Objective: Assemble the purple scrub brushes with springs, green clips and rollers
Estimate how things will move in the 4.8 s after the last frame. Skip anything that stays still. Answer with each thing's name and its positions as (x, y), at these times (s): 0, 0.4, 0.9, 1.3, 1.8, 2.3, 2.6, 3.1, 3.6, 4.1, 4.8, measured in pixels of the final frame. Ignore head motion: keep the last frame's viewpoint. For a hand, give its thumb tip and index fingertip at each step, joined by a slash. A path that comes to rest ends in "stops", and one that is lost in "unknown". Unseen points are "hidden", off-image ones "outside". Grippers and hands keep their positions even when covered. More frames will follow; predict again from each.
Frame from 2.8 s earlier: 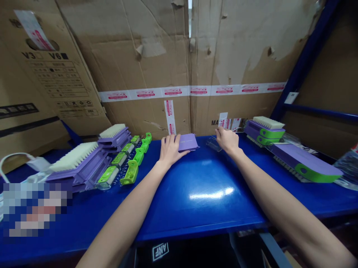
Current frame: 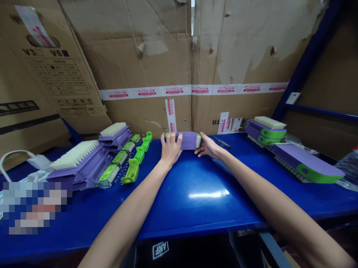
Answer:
purple scrub brush: (183, 141) (182, 140) (181, 140) (181, 140) (182, 140) (182, 141) (182, 140) (183, 141) (183, 141) (190, 140) (196, 140)
left hand: (180, 147)/(182, 134) (178, 146)/(179, 133) (177, 146)/(176, 133) (178, 147)/(177, 133) (178, 147)/(177, 134) (179, 146)/(177, 134) (179, 146)/(177, 134) (180, 146)/(182, 134) (182, 146)/(179, 132) (191, 150)/(180, 129) (191, 152)/(185, 133)
right hand: (200, 132)/(193, 142) (198, 131)/(194, 138) (196, 132)/(193, 139) (197, 132)/(195, 138) (198, 133)/(196, 138) (198, 132)/(197, 138) (197, 133)/(196, 138) (196, 131)/(194, 139) (211, 124)/(210, 125) (199, 135)/(201, 130) (205, 133)/(206, 129)

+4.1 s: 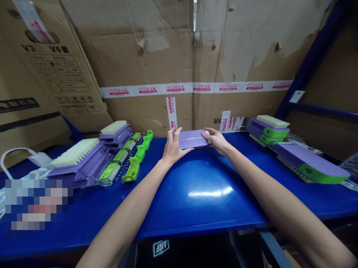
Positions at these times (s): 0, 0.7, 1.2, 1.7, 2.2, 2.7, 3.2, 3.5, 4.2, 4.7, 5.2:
small white roller: hidden hidden hidden hidden (205, 139) (200, 140) (198, 134) (203, 144) (201, 145) (204, 145) (205, 145)
clear plastic roller cover: hidden hidden hidden hidden hidden (216, 144) (197, 148) (205, 145) (203, 147) stops
left hand: (192, 149)/(181, 127) (192, 151)/(187, 131) (193, 154)/(188, 133) (193, 155)/(187, 135) (189, 152)/(188, 134) (186, 149)/(185, 134) (185, 146)/(181, 131) (187, 151)/(187, 136) (186, 152)/(187, 137) (189, 153)/(190, 137) (189, 153)/(190, 135)
right hand: (200, 134)/(202, 129) (206, 131)/(207, 128) (207, 133)/(206, 131) (207, 133)/(206, 131) (200, 138)/(201, 130) (212, 140)/(216, 130) (200, 152)/(197, 133) (201, 140)/(205, 125) (196, 141)/(198, 129) (195, 141)/(197, 133) (196, 140)/(197, 135)

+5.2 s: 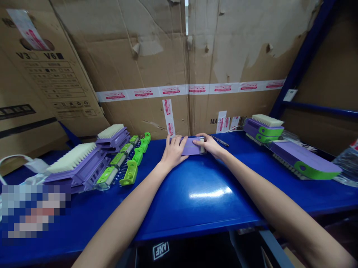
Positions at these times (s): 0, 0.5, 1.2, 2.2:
purple scrub brush: (187, 146) (187, 145) (188, 143) (195, 145)
left hand: (187, 154)/(187, 136) (188, 152)/(182, 134) (184, 150)/(178, 133) (201, 157)/(197, 140)
right hand: (193, 141)/(194, 136) (194, 140)/(195, 136) (204, 148)/(196, 133) (196, 133)/(198, 129)

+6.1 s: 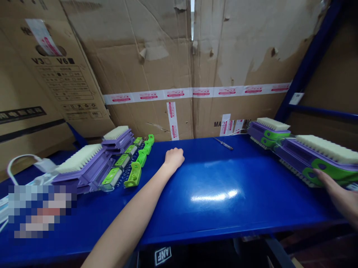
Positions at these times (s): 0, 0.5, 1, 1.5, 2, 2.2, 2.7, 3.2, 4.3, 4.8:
purple scrub brush: (118, 137) (118, 137) (118, 137) (118, 137) (118, 137) (118, 137) (118, 137) (118, 137) (122, 133) (130, 120)
left hand: (179, 156)/(179, 155) (179, 156)/(179, 155) (179, 156)/(180, 155) (179, 156)/(180, 155) (178, 155)/(180, 155) (178, 155)/(179, 155) (179, 156)/(180, 155) (179, 155)/(180, 155) (129, 132)/(110, 126) (140, 122)/(119, 114)

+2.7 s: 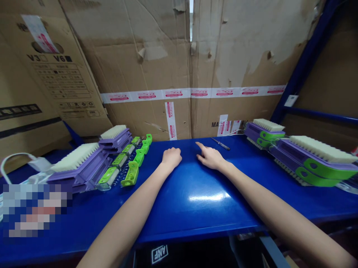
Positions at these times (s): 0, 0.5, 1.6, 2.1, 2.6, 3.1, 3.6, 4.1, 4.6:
purple scrub brush: (116, 136) (116, 136) (119, 132) (128, 119) (189, 148) (189, 146) (188, 144) (187, 143) (187, 141)
left hand: (176, 155)/(177, 154) (176, 155)/(177, 154) (127, 131)/(107, 125) (138, 122)/(117, 113) (191, 155)/(188, 138) (183, 150)/(178, 134) (179, 151)/(177, 139) (179, 151)/(177, 139) (190, 154)/(192, 147)

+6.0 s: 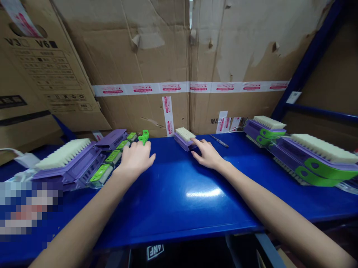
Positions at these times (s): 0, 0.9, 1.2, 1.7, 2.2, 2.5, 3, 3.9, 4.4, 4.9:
purple scrub brush: (186, 138) (186, 138) (186, 138) (185, 138) (181, 145) (173, 145) (173, 144) (171, 143) (179, 144) (181, 144)
green U-shaped clip: (137, 167) (167, 156) (191, 139) (205, 139) (201, 143) (201, 143) (202, 143) (201, 143) (198, 144) (196, 143)
left hand: (153, 153)/(147, 148) (163, 167)/(170, 173) (187, 151)/(191, 152) (183, 149)/(188, 135) (191, 153)/(184, 140) (180, 148)/(169, 135) (182, 146)/(177, 139) (176, 148)/(170, 137) (182, 151)/(178, 136) (184, 152)/(180, 137)
right hand: (193, 152)/(189, 139) (192, 152)/(189, 140) (195, 143)/(192, 135) (202, 137)/(205, 133) (201, 139)/(202, 136) (200, 140)/(201, 136) (201, 139)/(202, 137) (199, 141)/(201, 137) (196, 143)/(199, 136) (194, 141)/(197, 135)

